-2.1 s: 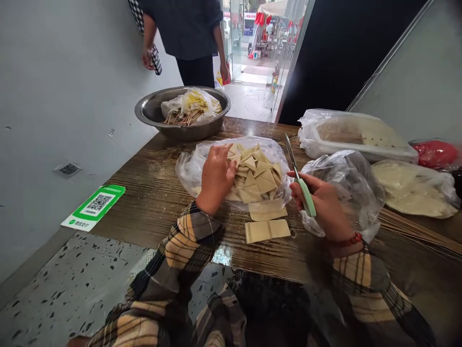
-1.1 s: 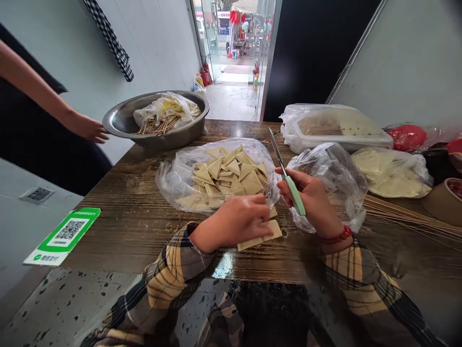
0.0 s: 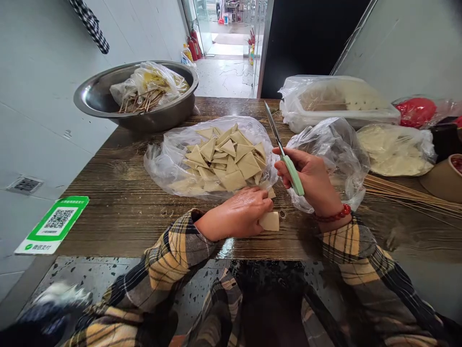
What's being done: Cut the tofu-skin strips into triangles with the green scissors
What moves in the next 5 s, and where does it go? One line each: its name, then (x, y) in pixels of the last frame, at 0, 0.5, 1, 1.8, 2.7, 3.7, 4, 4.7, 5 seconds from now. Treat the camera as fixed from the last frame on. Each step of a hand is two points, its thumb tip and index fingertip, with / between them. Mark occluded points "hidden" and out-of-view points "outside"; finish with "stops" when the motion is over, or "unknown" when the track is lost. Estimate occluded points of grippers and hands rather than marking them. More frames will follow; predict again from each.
green-handled scissors: (287, 159) (286, 159) (275, 170) (270, 184) (271, 181) (270, 182) stops
folded tofu-skin strip: (263, 221) (235, 177) (220, 159) (221, 155) (226, 149) (228, 152) (227, 153) (231, 154) (232, 154)
left hand: (261, 224)/(265, 216) (245, 159)/(243, 161) (225, 153)/(224, 146) (218, 164)/(213, 131) (223, 151)/(226, 154) (226, 153)/(229, 152) (223, 152)/(227, 155) (227, 153)/(231, 159) (228, 153)/(229, 160)
right hand: (273, 164)/(271, 153) (273, 167)/(270, 153) (264, 181)/(262, 163) (264, 195)/(258, 174) (262, 192)/(255, 177) (260, 196)/(253, 178) stops

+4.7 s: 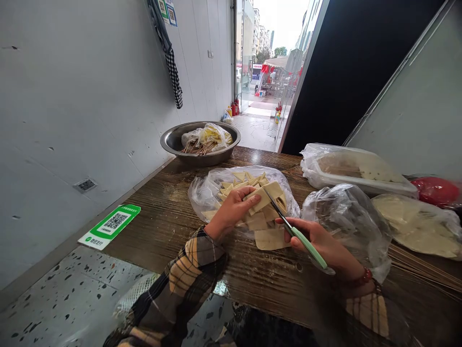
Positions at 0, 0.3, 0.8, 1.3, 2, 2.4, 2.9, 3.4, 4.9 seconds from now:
green-handled scissors: (293, 229) (293, 230) (294, 228) (294, 229) (293, 228) (291, 227) (289, 226) (284, 233) (291, 231)
folded tofu-skin strip: (265, 197) (265, 197) (266, 198) (264, 197) (261, 200) (260, 200) (264, 205) (240, 182) (260, 188)
left hand: (264, 196)/(263, 200) (264, 196)/(262, 200) (266, 197)/(264, 200) (263, 194)/(262, 199) (263, 196)/(264, 201) (264, 197)/(263, 202) (268, 202)/(266, 208) (239, 179)/(239, 178) (265, 193)/(259, 188)
right hand: (285, 239)/(274, 223) (284, 239)/(275, 222) (284, 239)/(275, 223) (287, 238)/(274, 224) (283, 235)/(277, 224) (283, 237)/(275, 223) (278, 233)/(274, 223) (275, 245)/(267, 229) (281, 240)/(272, 224)

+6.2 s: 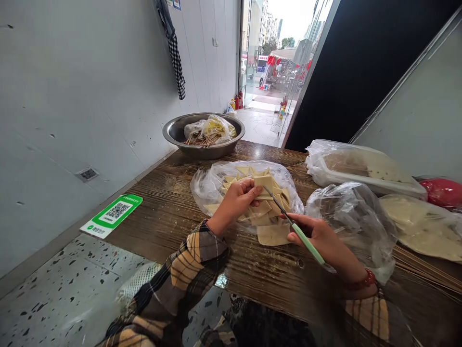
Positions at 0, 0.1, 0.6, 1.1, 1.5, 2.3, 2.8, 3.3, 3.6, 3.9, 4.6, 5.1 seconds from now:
green-handled scissors: (294, 226) (294, 226) (294, 226) (292, 224) (294, 224) (299, 216) (304, 212) (303, 213) (300, 216) (297, 221) (293, 226) (293, 225)
folded tofu-skin strip: (265, 187) (266, 189) (269, 194) (270, 193) (270, 196) (250, 183) hidden hidden hidden hidden hidden hidden
tofu-skin square: (276, 206) (276, 206) (276, 206) (276, 206) (276, 206) (276, 206) (261, 206) (259, 201) (259, 183) (257, 178) (265, 183) (265, 185)
left hand: (267, 187)/(264, 195) (270, 190)/(266, 196) (274, 195)/(272, 202) (269, 190)/(265, 196) (272, 193)/(265, 201) (248, 180)/(248, 179) (264, 208)/(258, 204) (258, 204)/(256, 204) (259, 185)/(254, 186) (259, 184)/(252, 181) (267, 188)/(259, 186) (267, 190)/(259, 189)
right hand: (285, 235)/(281, 218) (286, 235)/(280, 217) (285, 233)/(278, 218) (284, 232)/(279, 216) (285, 234)/(277, 218) (289, 220)/(284, 209) (293, 217)/(289, 204) (293, 218)/(289, 205) (290, 223)/(285, 209) (287, 231)/(279, 213) (283, 236)/(275, 218) (284, 235)/(276, 220)

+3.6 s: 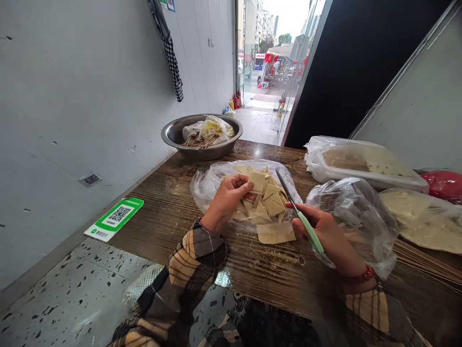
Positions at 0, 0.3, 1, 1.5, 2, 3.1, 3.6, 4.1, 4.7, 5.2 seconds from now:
green-handled scissors: (299, 213) (296, 219) (291, 224) (292, 223) (292, 223) (290, 221) (291, 220) (307, 207) (313, 204) (313, 203)
tofu-skin square: (256, 182) (254, 177) (262, 182) (262, 184) (262, 185) (266, 191) (267, 195) (240, 173) hidden hidden
left hand: (257, 184)/(252, 185) (256, 183)/(250, 181) (264, 187)/(256, 185) (264, 189)/(257, 188) (262, 184)/(259, 189) (266, 189)/(262, 195) (270, 193)/(264, 200) (244, 177)/(240, 166) (281, 218)/(279, 215) (282, 236)/(282, 232)
right hand: (289, 220)/(284, 207) (286, 229)/(278, 212) (281, 234)/(274, 217) (283, 233)/(275, 219) (282, 232)/(277, 217) (281, 231)/(278, 214) (281, 227)/(278, 214) (297, 213)/(292, 201) (302, 207)/(297, 196) (302, 208)/(297, 196)

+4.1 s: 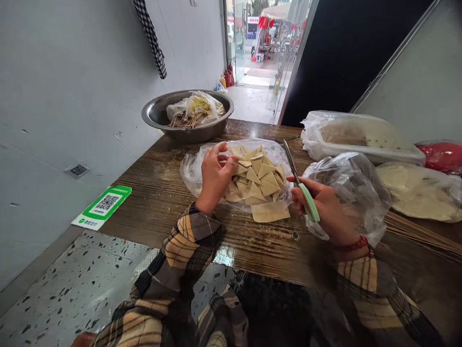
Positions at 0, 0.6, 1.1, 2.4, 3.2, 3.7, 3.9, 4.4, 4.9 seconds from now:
flat tofu-skin strip: (270, 211) (270, 211) (274, 213) (277, 211) (283, 206) (253, 169) (252, 161) (255, 187) (263, 195)
left hand: (234, 158)/(230, 147) (275, 198)/(273, 195) (275, 216)/(276, 212) (269, 218)/(281, 216) (275, 214)/(277, 215) (243, 169)/(248, 162) (252, 172)/(257, 166) (270, 189)/(269, 181) (268, 182)/(267, 178)

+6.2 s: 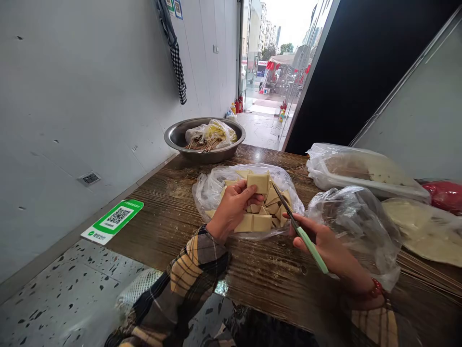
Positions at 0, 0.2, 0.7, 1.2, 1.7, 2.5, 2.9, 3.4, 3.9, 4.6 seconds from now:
thick tofu-skin square: (258, 183) (261, 184) (267, 190) (268, 191) (267, 190) (271, 195) (270, 195) (270, 195) (270, 194) (274, 201)
left hand: (261, 187)/(261, 185) (263, 187)/(261, 187) (272, 193)/(264, 192) (273, 194)/(264, 193) (273, 193)/(265, 193) (270, 194)/(267, 203) (269, 193)/(265, 203) (268, 191)/(265, 200) (268, 189)/(264, 198) (274, 198)/(269, 208)
right hand: (290, 239)/(282, 217) (289, 240)/(281, 220) (285, 241)/(278, 223) (286, 243)/(276, 226) (286, 240)/(280, 225) (285, 241)/(279, 222) (286, 239)/(280, 221) stops

